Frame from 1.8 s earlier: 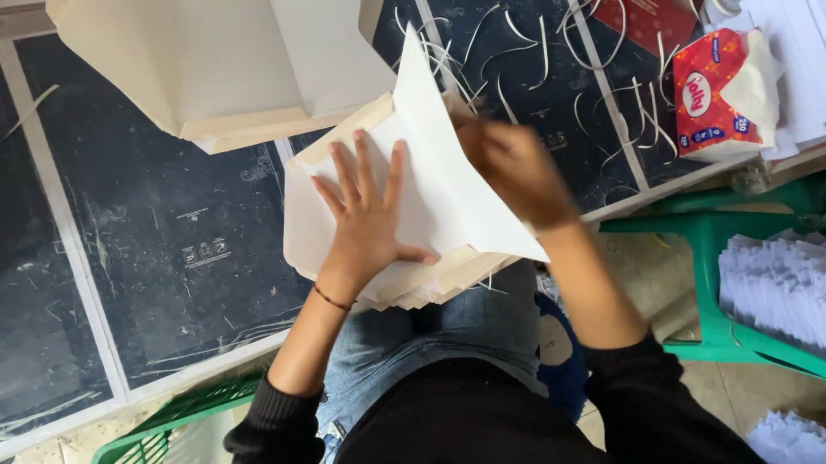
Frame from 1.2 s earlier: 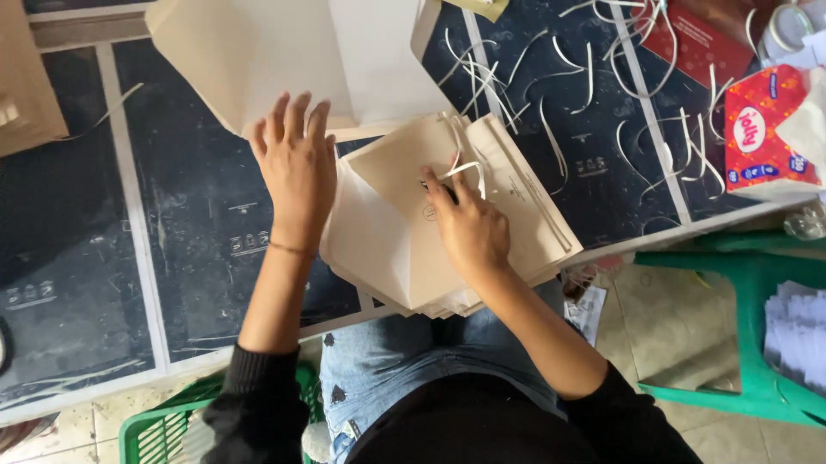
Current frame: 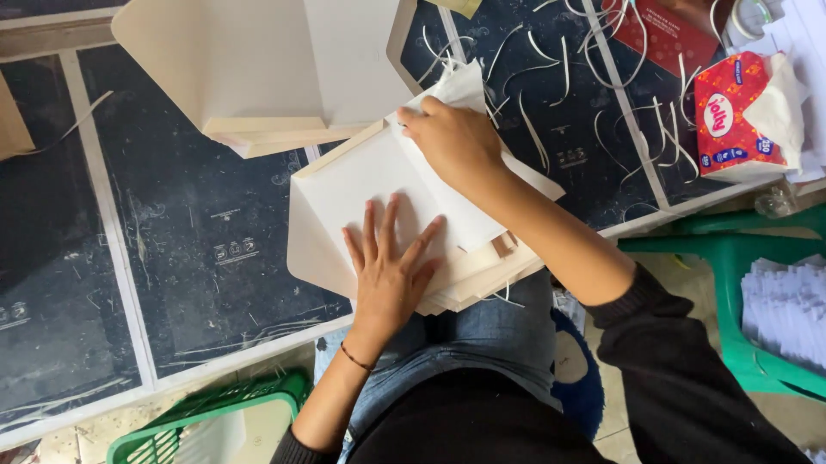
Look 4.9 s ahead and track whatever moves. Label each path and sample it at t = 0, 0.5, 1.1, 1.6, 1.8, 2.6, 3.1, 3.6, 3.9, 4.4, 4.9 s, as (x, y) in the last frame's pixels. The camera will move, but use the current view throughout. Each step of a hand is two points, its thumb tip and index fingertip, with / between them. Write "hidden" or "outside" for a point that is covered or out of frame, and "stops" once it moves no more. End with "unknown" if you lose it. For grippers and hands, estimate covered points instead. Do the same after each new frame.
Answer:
cream paper envelope: (400, 206) (407, 192) (416, 191) (413, 202) (427, 214) (414, 215) (415, 215) hidden hidden hidden hidden
cream paper envelope: (271, 64) (271, 64) (271, 64) (271, 64) (271, 64) (275, 51) (286, 50) (397, 160) (410, 176) (393, 191) (408, 184)
bunch of white paper strips: (445, 71) (509, 194) (603, 99) (493, 136) (456, 149) (447, 155) (450, 157) (579, 100) (708, 43) (456, 80) (481, 133)
left hand: (436, 259)/(439, 219) (434, 260)/(440, 222) (406, 272)/(434, 214) (444, 276)/(408, 159) (401, 249)/(402, 194) (309, 136)/(303, 109) (330, 147)/(316, 141) (444, 257)/(435, 257) (445, 265)/(434, 241) (440, 271)/(435, 209) (452, 261)/(431, 208)
right hand: (411, 132)/(407, 117) (500, 249)/(478, 228) (602, 126)/(607, 119) (460, 155)/(445, 149) (419, 192)/(405, 161) (417, 191)/(406, 163) (415, 188)/(402, 163) (479, 151)/(483, 129) (622, 80)/(636, 38) (424, 125)/(418, 121) (733, 132)/(706, 141)

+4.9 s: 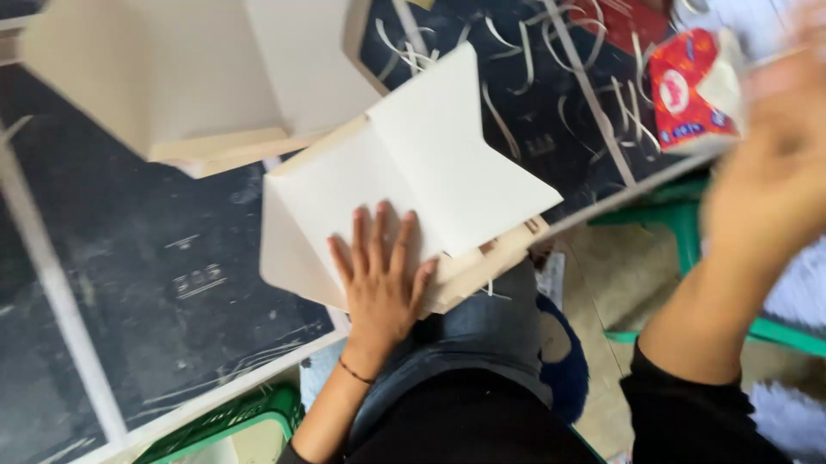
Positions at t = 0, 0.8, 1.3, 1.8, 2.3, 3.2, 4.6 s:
cream paper envelope: (387, 200) (401, 195) (391, 198) (403, 222) (395, 223) hidden hidden
cream paper envelope: (213, 64) (213, 64) (213, 64) (213, 64) (211, 60) (400, 192) (401, 181)
bunch of white paper strips: (452, 127) (505, 215) (522, 124) (426, 151) (418, 152) (560, 42) (595, 150)
left hand: (437, 264)/(410, 212) (425, 271)/(419, 216) (419, 287)/(378, 166) (416, 237)/(408, 180) (246, 145)/(233, 133) (445, 253)/(437, 209) (407, 269)/(439, 208)
right hand: (710, 113)/(685, 124) (492, 239)/(478, 223) (548, 113)/(539, 144) (399, 193)/(384, 164) (400, 200)/(384, 170) (497, 115)/(488, 94) (609, 139)/(622, 165)

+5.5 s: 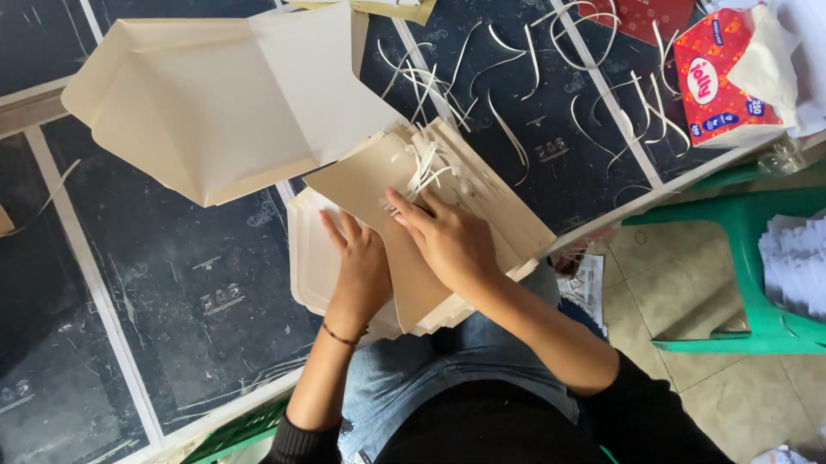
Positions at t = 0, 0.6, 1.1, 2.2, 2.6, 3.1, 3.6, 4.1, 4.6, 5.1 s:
cream paper envelope: (239, 103) (230, 109) (398, 204) (397, 209) (404, 208) (407, 203) (402, 203) (415, 206) (404, 234) (411, 245)
bunch of white paper strips: (423, 168) (425, 176) (569, 56) (538, 191) (528, 234) (529, 238) (525, 196) (520, 147) (446, 176) (443, 173)
left hand: (386, 267)/(389, 212) (261, 167)/(254, 173) (435, 286)/(413, 280) (441, 267)/(432, 233) (446, 268)/(436, 231) (446, 269)/(438, 232) (407, 290)/(432, 233) (442, 293)/(394, 180) (380, 281)/(386, 228) (302, 192)/(294, 182)
right hand: (400, 222)/(385, 192) (403, 222)/(388, 192) (507, 96)/(507, 103) unknown

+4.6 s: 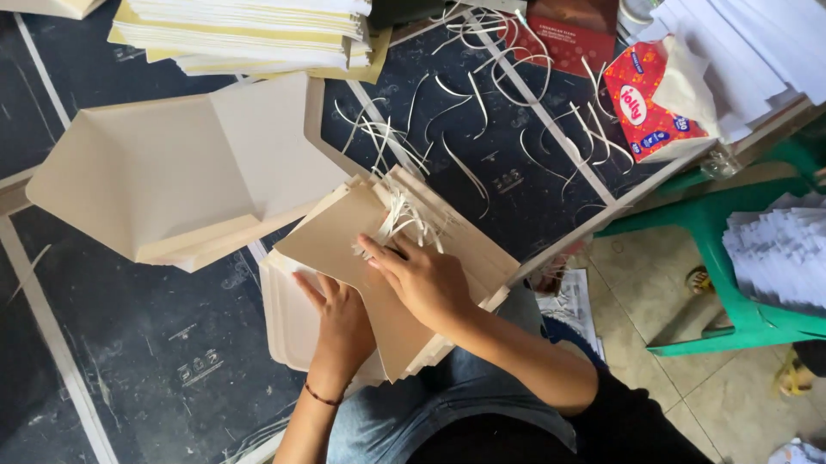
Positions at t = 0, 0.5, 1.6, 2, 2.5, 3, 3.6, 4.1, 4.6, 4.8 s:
cream paper envelope: (194, 168) (194, 173) (346, 264) (352, 269) (349, 276) (352, 280) (349, 262) (351, 263) stops
bunch of white paper strips: (403, 219) (402, 216) (479, 102) (365, 134) (377, 145) (368, 139) (794, 7) (441, 265) (449, 255) (449, 255)
curved white paper strip: hidden hidden hidden hidden hidden hidden (355, 242) (355, 242) (355, 249) (330, 270)
left hand: (360, 324)/(360, 271) (269, 249)/(261, 241) (403, 316)/(387, 282) (405, 322)/(392, 281) (408, 320)/(393, 284) (406, 321)/(389, 285) (409, 315)/(392, 280) (410, 317)/(395, 278) (353, 271)/(358, 256) (332, 290)/(341, 289)
right hand: (372, 266)/(355, 240) (379, 267)/(360, 243) (432, 177)/(407, 151) (347, 190)/(334, 185) (343, 199)/(336, 198) (348, 192)/(337, 189) (723, 49)/(722, 2) (429, 307)/(410, 294) (427, 305)/(408, 287) (428, 306)/(410, 286)

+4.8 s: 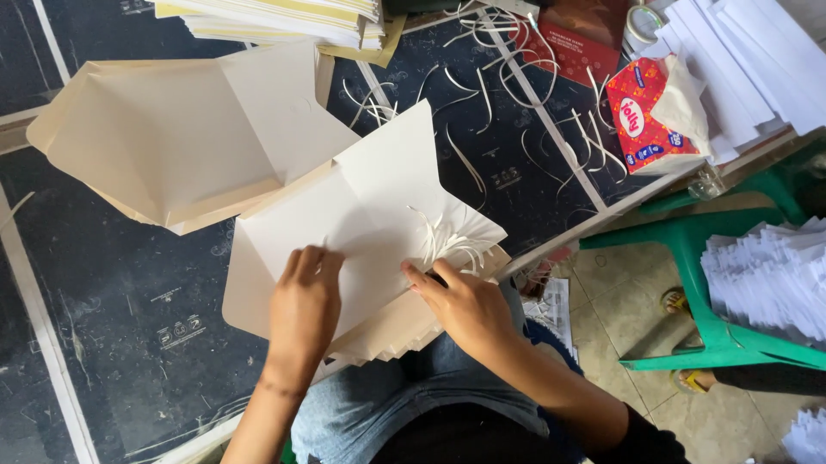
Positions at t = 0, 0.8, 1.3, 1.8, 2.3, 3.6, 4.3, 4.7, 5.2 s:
cream paper envelope: (351, 236) (346, 230) (342, 234) (346, 235) (363, 252) hidden hidden hidden hidden
cream paper envelope: (200, 129) (200, 129) (200, 129) (200, 129) (200, 129) (355, 242) (355, 241) (358, 232) (360, 240)
bunch of white paper strips: (447, 241) (461, 250) (460, 262) (523, 107) (390, 179) (542, 57) (451, 153) (472, 272) (652, 117)
curved white paper strip: (325, 245) (166, 240) (49, 237) stops
left hand: (326, 264)/(336, 264) (389, 296)/(383, 256) (384, 300)/(381, 257) (375, 318)/(329, 203) (381, 285)/(377, 222) (399, 303)/(383, 281) (404, 299)/(390, 255) (407, 297)/(393, 254) (386, 324)/(371, 238)
right hand: (421, 289)/(405, 267) (438, 298)/(423, 275) (438, 304)/(421, 280) (512, 144)/(495, 132) (363, 236)/(345, 210) (481, 108)/(472, 73) (425, 212)/(410, 193) (462, 308)/(441, 290) (572, 134)/(566, 139)

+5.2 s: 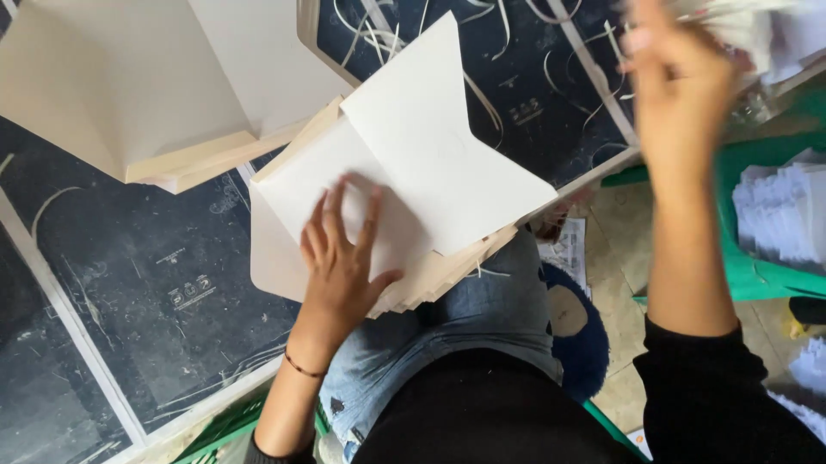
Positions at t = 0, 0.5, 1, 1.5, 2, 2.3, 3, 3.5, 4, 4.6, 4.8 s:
cream paper envelope: (368, 193) (372, 212) (367, 217) (475, 224) hidden hidden hidden hidden hidden hidden hidden
cream paper envelope: (168, 71) (168, 71) (159, 70) (335, 181) (352, 200) (348, 207) (353, 199) (352, 195) (354, 188) (359, 186) (364, 184)
bunch of white paper strips: (723, 19) (407, 116) (395, 136) (475, 79) outside (415, 92) (403, 93) (406, 97) (407, 100) (409, 101) (416, 100)
left hand: (401, 278)/(380, 190) (412, 258)/(373, 175) (232, 161)/(224, 132) (374, 261)/(371, 256) (415, 247)/(400, 211) (420, 244)/(403, 208) stops
right hand: (615, 50)/(606, 57) (380, 186)/(360, 155) (371, 198)/(356, 169) (398, 211)/(402, 204) (537, 50)/(526, 2) (397, 156)/(378, 127) (377, 156)/(366, 129) (377, 159)/(366, 132) (379, 157)/(367, 130) (387, 157)/(368, 129) (396, 157)/(379, 125)

